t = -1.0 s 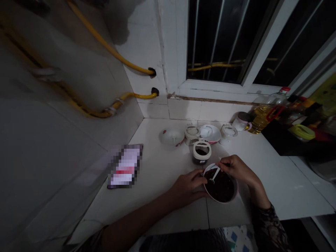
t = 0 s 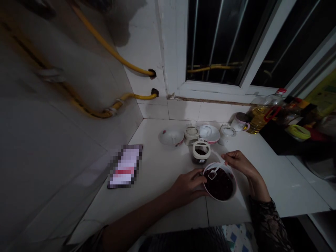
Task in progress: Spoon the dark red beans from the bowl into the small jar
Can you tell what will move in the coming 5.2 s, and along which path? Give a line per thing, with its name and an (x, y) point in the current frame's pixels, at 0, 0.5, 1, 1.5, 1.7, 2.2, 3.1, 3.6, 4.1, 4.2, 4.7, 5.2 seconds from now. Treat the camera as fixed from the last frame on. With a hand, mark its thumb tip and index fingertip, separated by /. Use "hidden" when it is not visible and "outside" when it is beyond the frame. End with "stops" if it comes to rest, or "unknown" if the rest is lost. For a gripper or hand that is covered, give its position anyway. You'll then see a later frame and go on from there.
small white plastic spoon: (217, 170) (216, 152) (213, 149) (216, 176) (216, 176) (218, 174) (217, 158) (209, 150) (213, 171) (213, 173) (215, 172) (217, 169)
right hand: (220, 156)/(227, 165) (225, 143)/(227, 154) (223, 148)/(223, 155) (216, 165)/(225, 173) (216, 165)/(224, 174) (220, 161)/(228, 170) (223, 147)/(227, 158) (215, 151)/(217, 155) (216, 161)/(225, 170) (214, 163)/(223, 172) (218, 160)/(225, 169) (222, 155)/(228, 165)

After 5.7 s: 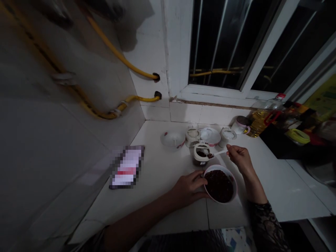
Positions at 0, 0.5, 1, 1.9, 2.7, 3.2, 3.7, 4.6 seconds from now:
small white plastic spoon: (218, 153) (214, 151) (217, 178) (219, 175) (219, 158) (210, 150) (214, 175) (218, 175)
right hand: (227, 145)/(228, 156) (223, 150)/(223, 155) (218, 167)/(227, 175) (221, 163)/(230, 171) (226, 147)/(229, 157) (215, 150)/(217, 155) (216, 164)/(226, 172) (220, 162)/(228, 171)

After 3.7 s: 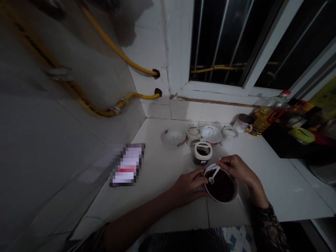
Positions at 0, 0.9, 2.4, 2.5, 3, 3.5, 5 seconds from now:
small white plastic spoon: (215, 174) (219, 174) (217, 159) (216, 151) (219, 153) (221, 174) (221, 171)
left hand: (211, 197)/(209, 184) (211, 197)/(209, 184) (212, 199)/(209, 184) (212, 198)/(209, 183) (211, 197)/(208, 183) (208, 190)/(207, 179) (210, 193)/(209, 183)
right hand: (217, 163)/(228, 171) (221, 160)/(229, 170) (224, 148)/(228, 158) (227, 143)/(227, 154) (228, 147)/(229, 156) (220, 164)/(231, 171) (223, 157)/(231, 165)

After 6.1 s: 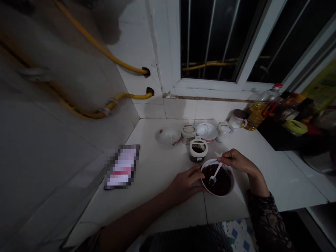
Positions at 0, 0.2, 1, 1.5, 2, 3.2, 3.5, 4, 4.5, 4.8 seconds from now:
small white plastic spoon: (216, 172) (216, 174) (217, 169) (207, 147) (217, 165) (215, 167) (216, 166) (215, 143) (212, 147) (213, 165)
right hand: (216, 160)/(224, 168) (216, 162)/(223, 170) (219, 154)/(227, 163) (213, 144)/(214, 150) (220, 154)/(230, 162) (218, 154)/(226, 163) (219, 152)/(227, 161) (224, 136)/(226, 147) (222, 142)/(222, 149) (216, 155)/(225, 164)

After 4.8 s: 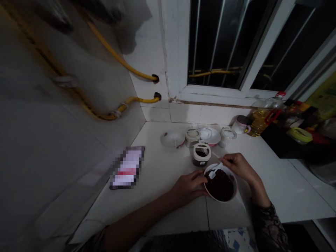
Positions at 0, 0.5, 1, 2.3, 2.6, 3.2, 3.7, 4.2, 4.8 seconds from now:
small white plastic spoon: (216, 169) (216, 175) (218, 173) (221, 159) (218, 178) (220, 176) (219, 166) (211, 150) (217, 175)
right hand: (219, 160)/(228, 169) (217, 164)/(225, 173) (220, 160)/(228, 169) (227, 150)/(231, 159) (218, 167)/(226, 175) (222, 162)/(230, 170) (223, 152)/(228, 162) (217, 149)/(219, 155) (217, 165)/(225, 174)

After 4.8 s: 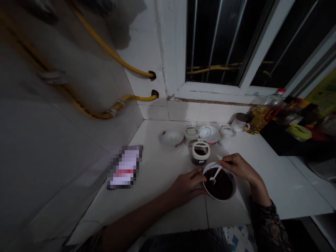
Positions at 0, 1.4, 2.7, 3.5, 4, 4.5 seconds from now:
small white plastic spoon: (216, 174) (218, 170) (214, 173) (217, 172) (217, 170) (216, 148)
right hand: (216, 164)/(224, 172) (220, 156)/(227, 165) (214, 163)/(223, 171) (220, 158)/(228, 168) (219, 156)/(226, 166) (225, 141)/(226, 152)

